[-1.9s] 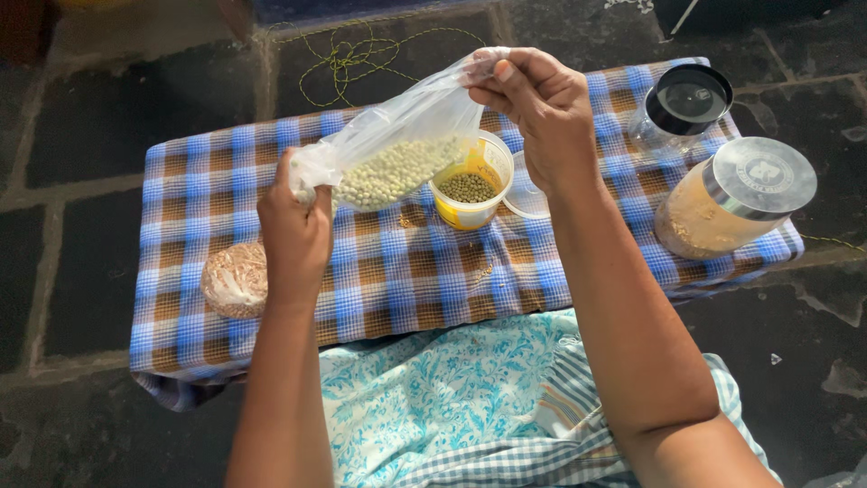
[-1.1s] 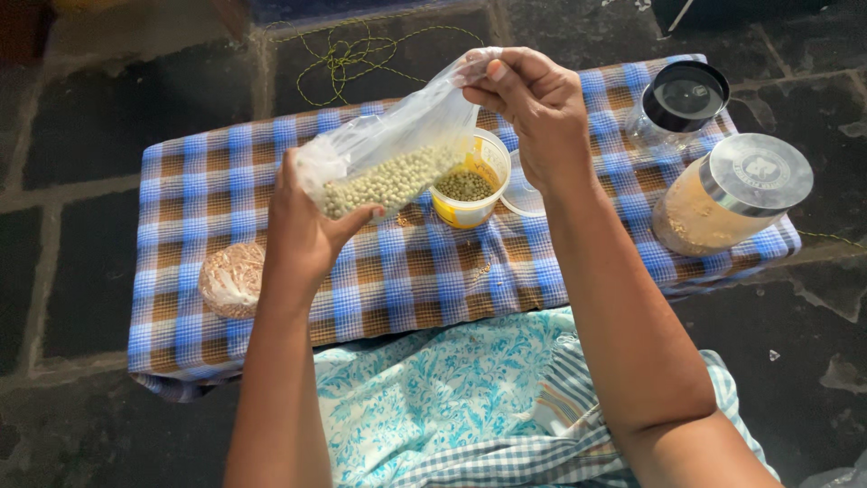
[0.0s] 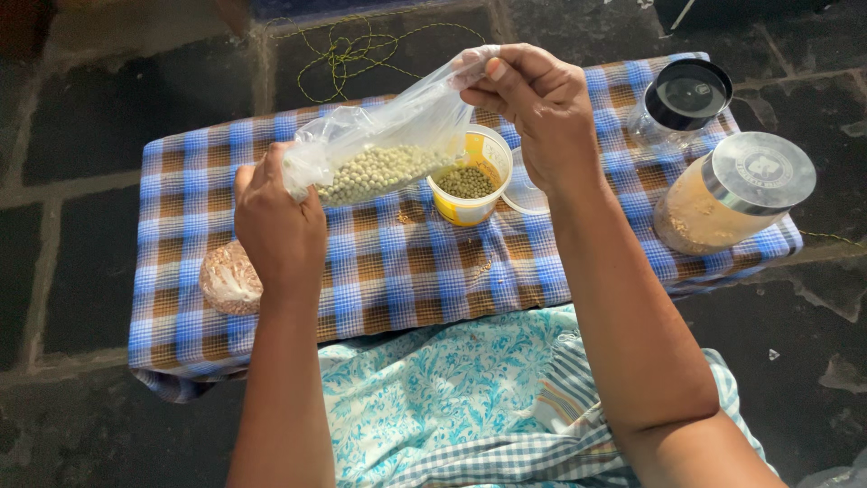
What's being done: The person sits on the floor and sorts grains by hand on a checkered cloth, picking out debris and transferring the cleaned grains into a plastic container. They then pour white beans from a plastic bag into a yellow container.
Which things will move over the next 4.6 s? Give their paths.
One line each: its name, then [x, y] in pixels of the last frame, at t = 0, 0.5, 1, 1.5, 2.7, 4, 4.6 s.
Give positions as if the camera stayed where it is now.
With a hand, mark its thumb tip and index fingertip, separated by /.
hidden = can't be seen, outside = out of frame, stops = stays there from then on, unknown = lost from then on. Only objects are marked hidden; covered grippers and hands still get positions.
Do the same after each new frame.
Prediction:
left hand: [311, 188]/[293, 148] [309, 185]/[291, 147] [301, 182]/[295, 148] stops

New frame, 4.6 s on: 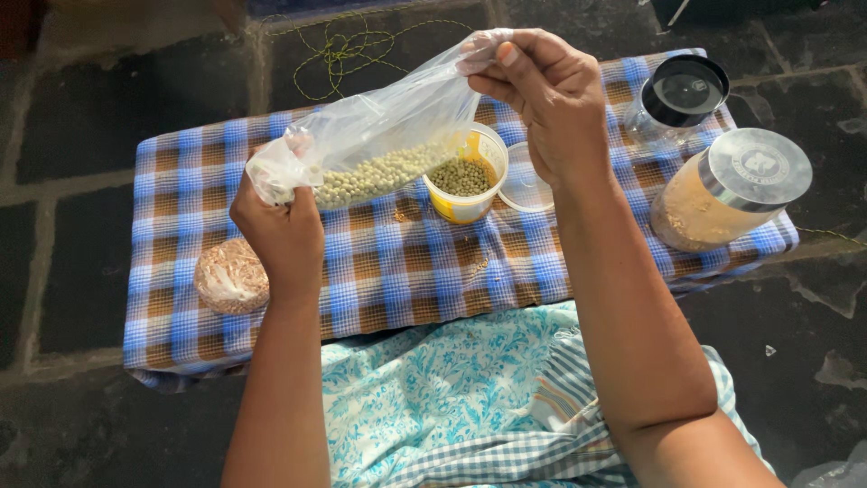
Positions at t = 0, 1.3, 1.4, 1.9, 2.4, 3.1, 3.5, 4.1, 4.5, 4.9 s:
left hand: [300, 177]/[295, 142] [305, 181]/[300, 146] [307, 183]/[301, 144] [314, 177]/[303, 143] [320, 172]/[294, 139] [322, 171]/[293, 146] [324, 174]/[296, 146] [327, 175]/[292, 142] [342, 182]/[310, 138] [304, 158]/[303, 138]
right hand: [506, 49]/[488, 44] [513, 48]/[492, 48] [513, 48]/[492, 50] [518, 47]/[497, 49] [520, 48]/[500, 49] [525, 47]/[505, 46] [529, 48]/[508, 48] [531, 47]/[510, 50] stops

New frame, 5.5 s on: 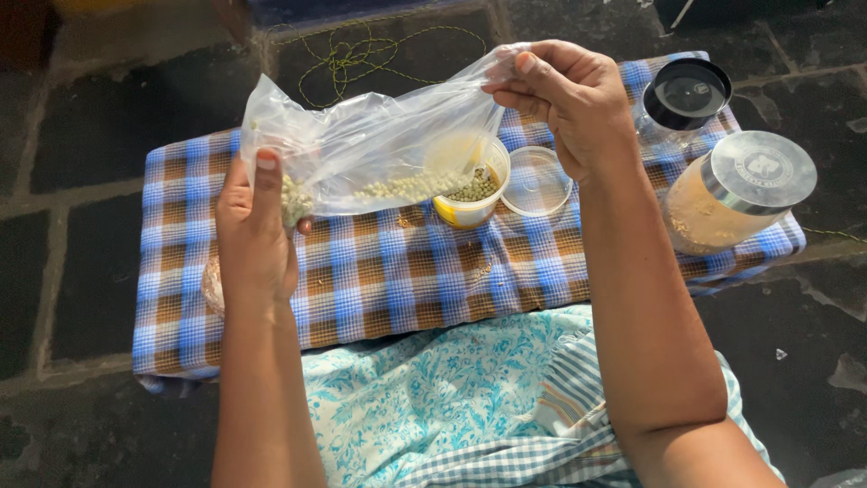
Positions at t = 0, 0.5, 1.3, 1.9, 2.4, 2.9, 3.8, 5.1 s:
clear plastic bag of dried peas: [381, 145] [375, 142] [373, 144] [367, 138] [381, 140] [384, 141] [384, 136] [403, 130]
left hand: [264, 155]/[287, 137] [257, 154]/[292, 150] [277, 157]/[281, 176] [266, 155]/[231, 169] [280, 164]/[266, 157] [276, 187]/[282, 155] [286, 188]/[279, 145] [328, 183]/[313, 137]
right hand: [527, 55]/[507, 58] [529, 56]/[508, 57] [531, 55]/[510, 58] [525, 57]/[507, 58] [525, 64]/[512, 70] [523, 65]/[512, 70] [524, 66]/[514, 71] [484, 92]/[496, 32]

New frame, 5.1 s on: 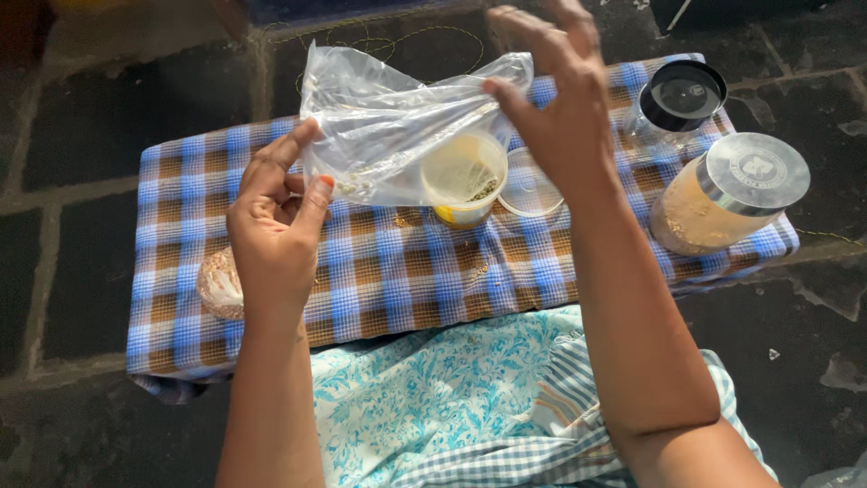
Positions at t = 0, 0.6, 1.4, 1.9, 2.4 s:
clear plastic bag of dried peas: [406, 130] [406, 127] [396, 125] [399, 117] [386, 133]
left hand: [331, 182]/[316, 136] [348, 195]/[325, 128] [335, 193]/[312, 129] [336, 197]/[313, 126] [290, 172]/[274, 139]
right hand: [487, 93]/[500, 34] [416, 167]/[386, 174] [431, 150]/[414, 133] [453, 144]/[450, 106] [472, 138]/[480, 83]

